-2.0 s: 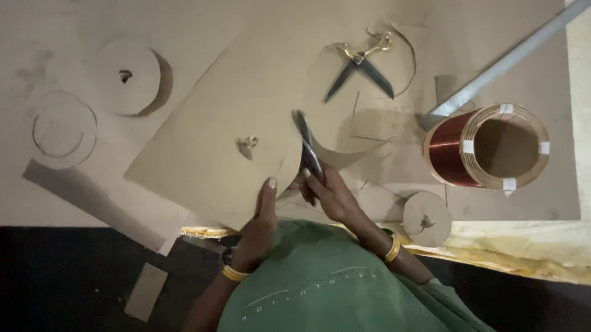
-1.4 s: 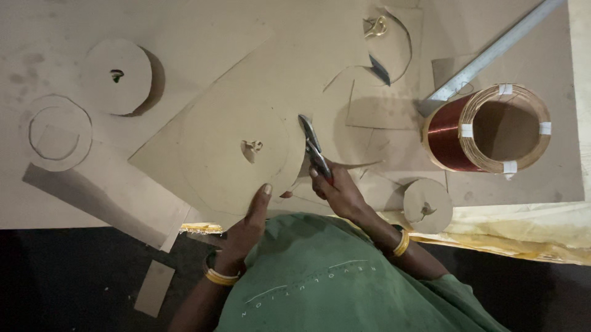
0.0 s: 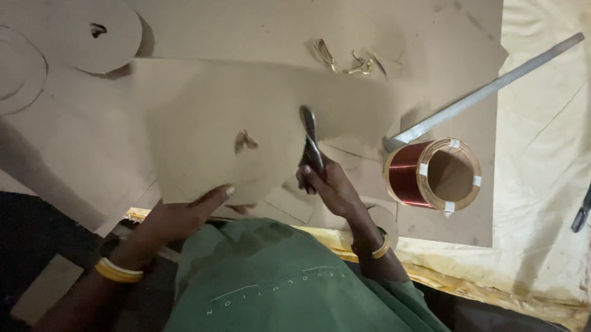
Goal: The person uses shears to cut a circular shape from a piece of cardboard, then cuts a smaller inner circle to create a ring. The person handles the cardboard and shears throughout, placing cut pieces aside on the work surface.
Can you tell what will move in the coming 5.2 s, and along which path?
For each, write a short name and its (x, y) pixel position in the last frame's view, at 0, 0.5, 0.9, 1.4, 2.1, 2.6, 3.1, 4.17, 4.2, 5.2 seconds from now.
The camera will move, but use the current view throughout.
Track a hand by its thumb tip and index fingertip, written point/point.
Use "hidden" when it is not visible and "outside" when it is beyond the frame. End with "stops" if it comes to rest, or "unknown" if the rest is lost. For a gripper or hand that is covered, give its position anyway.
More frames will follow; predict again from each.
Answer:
cardboard disc with torn center hole: (243, 140) (244, 142) (245, 140) (241, 144) (244, 151) (238, 157) (233, 121) (173, 118) (181, 117) (210, 158)
red-handled metal snips: (312, 148) (314, 139) (311, 140) (312, 141) (326, 130) (321, 138) (310, 144) (361, 107) (351, 106) (289, 145)
left hand: (232, 192)/(239, 191) (228, 193)/(227, 192) (222, 189)/(230, 185) (215, 191)/(215, 177) (212, 195)/(216, 189) (197, 193)/(187, 168) (192, 138)/(184, 105) (124, 144)/(109, 124) (137, 145)/(125, 126) (188, 203)/(172, 171)
right hand: (305, 167)/(302, 168) (308, 160)/(307, 165) (304, 159)/(305, 168) (310, 164)/(306, 159) (324, 156)/(326, 150) (320, 158)/(321, 150) (305, 164)/(294, 164) (339, 127)/(332, 126) (331, 128)/(322, 126) (260, 168)/(267, 164)

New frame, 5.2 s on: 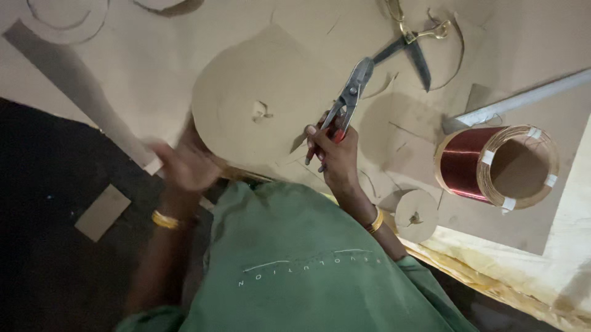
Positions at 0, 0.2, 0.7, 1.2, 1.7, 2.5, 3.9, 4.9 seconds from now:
cardboard disc with torn center hole: (260, 109) (250, 100) (250, 89) (257, 103) (258, 108) (273, 124) (280, 123) (287, 133)
red-handled metal snips: (344, 105) (337, 103) (324, 139) (324, 141) (327, 141) (340, 137) (347, 145) (352, 151)
left hand: (235, 152)/(223, 117) (249, 155)/(257, 137) (254, 137)/(257, 119) (258, 141)/(242, 128) (257, 146)/(235, 127) (270, 161)/(268, 153) (272, 156)/(272, 147) (277, 162)/(269, 138)
right hand: (310, 126)/(317, 124) (306, 125)/(310, 134) (318, 159)/(311, 146) (318, 154)/(308, 156) (319, 157)/(314, 161) (333, 161)/(329, 158) (341, 157)/(336, 170) (344, 161)/(342, 170)

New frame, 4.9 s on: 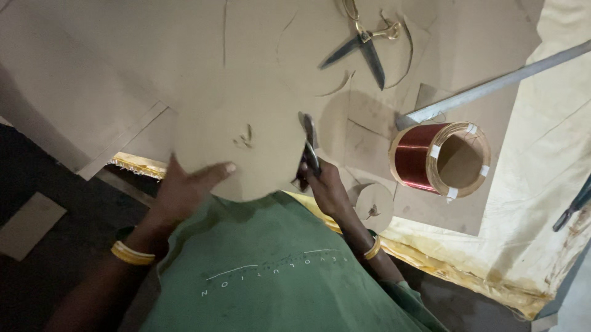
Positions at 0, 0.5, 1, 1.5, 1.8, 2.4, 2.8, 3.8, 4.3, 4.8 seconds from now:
cardboard disc with torn center hole: (243, 136) (248, 139) (254, 150) (251, 153) (254, 159) (236, 157) (178, 106) (183, 70) (184, 52) (194, 31)
red-handled metal snips: (309, 152) (314, 150) (319, 145) (317, 145) (318, 144) (310, 138) (313, 120) (269, 122) stops
large gold-handled scissors: (364, 38) (364, 38) (364, 38) (364, 38) (364, 38) (364, 38) (364, 38) (367, 43) (333, 58) (329, 66)
left hand: (234, 166)/(224, 140) (238, 173)/(233, 155) (240, 178)/(234, 155) (236, 178)/(227, 147) (236, 183)/(225, 154) (218, 177)/(204, 133) (170, 144)/(166, 118) (179, 103)/(171, 85) (175, 91)/(175, 77) (188, 88)/(173, 55)
right hand: (301, 162)/(300, 170) (309, 166)/(309, 175) (316, 164)/(314, 159) (316, 160)/(318, 161) (316, 160)/(316, 153) (320, 152)/(327, 151) (313, 127)/(309, 133) (375, 21)/(372, 7) (331, 79)/(342, 34) (338, 85)/(343, 63)

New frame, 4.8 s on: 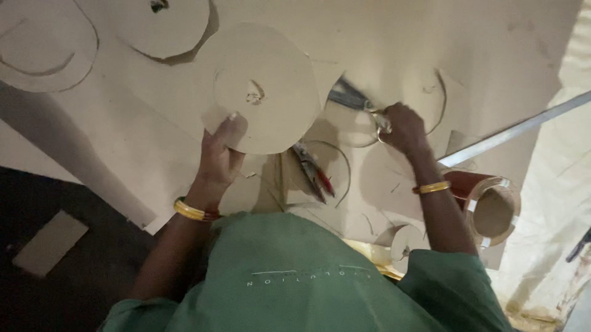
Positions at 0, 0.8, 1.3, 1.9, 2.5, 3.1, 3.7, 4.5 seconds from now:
cardboard disc with torn center hole: (257, 90) (244, 64) (262, 62) (259, 102) (249, 108) (247, 103) (240, 89) (250, 96)
large gold-handled scissors: (368, 108) (444, 139) (323, 163) (323, 173) (328, 189) (318, 181) (311, 184) (320, 189)
left hand: (246, 140)/(238, 114) (230, 114)/(229, 102) (248, 131)/(255, 120) (259, 158)/(262, 151) (245, 166)/(249, 157) (236, 169)/(245, 153) (231, 164)/(232, 137) (234, 169)/(244, 149)
right hand: (377, 129)/(383, 108) (442, 149)/(452, 156) (321, 227)/(296, 200) (308, 213)/(294, 201) (325, 242)/(299, 190) (313, 224)/(296, 191) (306, 246)/(283, 190) (299, 234)/(289, 204)

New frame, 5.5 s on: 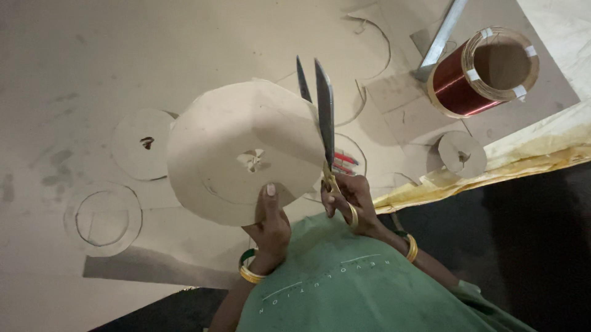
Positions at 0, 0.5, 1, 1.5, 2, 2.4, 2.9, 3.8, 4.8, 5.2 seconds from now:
cardboard disc with torn center hole: (248, 155) (261, 159) (266, 161) (289, 176) (258, 167) (254, 166) (270, 169) (269, 176) (294, 184) (274, 182)
red-handled metal snips: (341, 160) (341, 160) (341, 160) (341, 160) (341, 160) (330, 156) (330, 146) (334, 179) (329, 180) (343, 184)
large gold-handled scissors: (329, 168) (337, 166) (336, 164) (342, 151) (338, 109) stops
left hand: (273, 200)/(268, 190) (275, 194)/(265, 183) (276, 196)/(267, 184) (286, 212)/(275, 200) (254, 198)/(250, 189) (246, 196)/(245, 190) (276, 208)/(270, 198) (274, 211)/(262, 199) (277, 192)/(248, 181) (255, 199)/(240, 184)
right hand: (325, 195)/(324, 198) (335, 189)/(336, 193) (338, 190)/(344, 200) (348, 182)/(356, 192) (333, 153)/(333, 131) (332, 161)/(339, 146) (334, 153)/(335, 150) (325, 179)/(332, 185) (338, 185)/(327, 181) (333, 180)/(325, 178)

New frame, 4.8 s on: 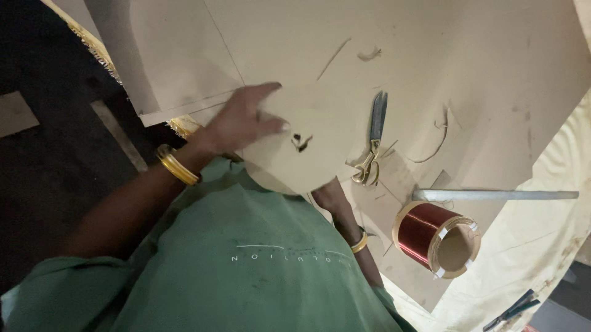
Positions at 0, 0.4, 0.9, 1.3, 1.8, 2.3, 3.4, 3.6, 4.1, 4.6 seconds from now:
cardboard disc with torn center hole: (301, 140) (302, 118) (301, 132) (298, 136) (301, 134) (311, 129) (340, 142) (351, 145) (351, 147) (363, 142)
red-handled metal snips: (307, 171) (313, 187) (306, 161) (300, 141) (300, 133) (306, 119) (300, 128) (305, 128) (293, 132) (288, 132)
left hand: (288, 126)/(278, 88) (278, 106)/(280, 81) (281, 114)/(281, 86) (282, 123)/(266, 81) (285, 122)/(267, 83) (290, 122)/(271, 94) (309, 120)/(290, 130) (324, 107)/(315, 108) (322, 108)/(315, 106) (320, 111)/(314, 114)
right hand: (301, 181)/(299, 168) (306, 174)/(303, 166) (303, 180)/(303, 170) (297, 180)/(295, 170) (292, 167)/(294, 152) (281, 165)/(281, 151) (274, 178)/(270, 172) (283, 180)/(278, 175) (279, 177)/(274, 174) (278, 170)/(270, 164)

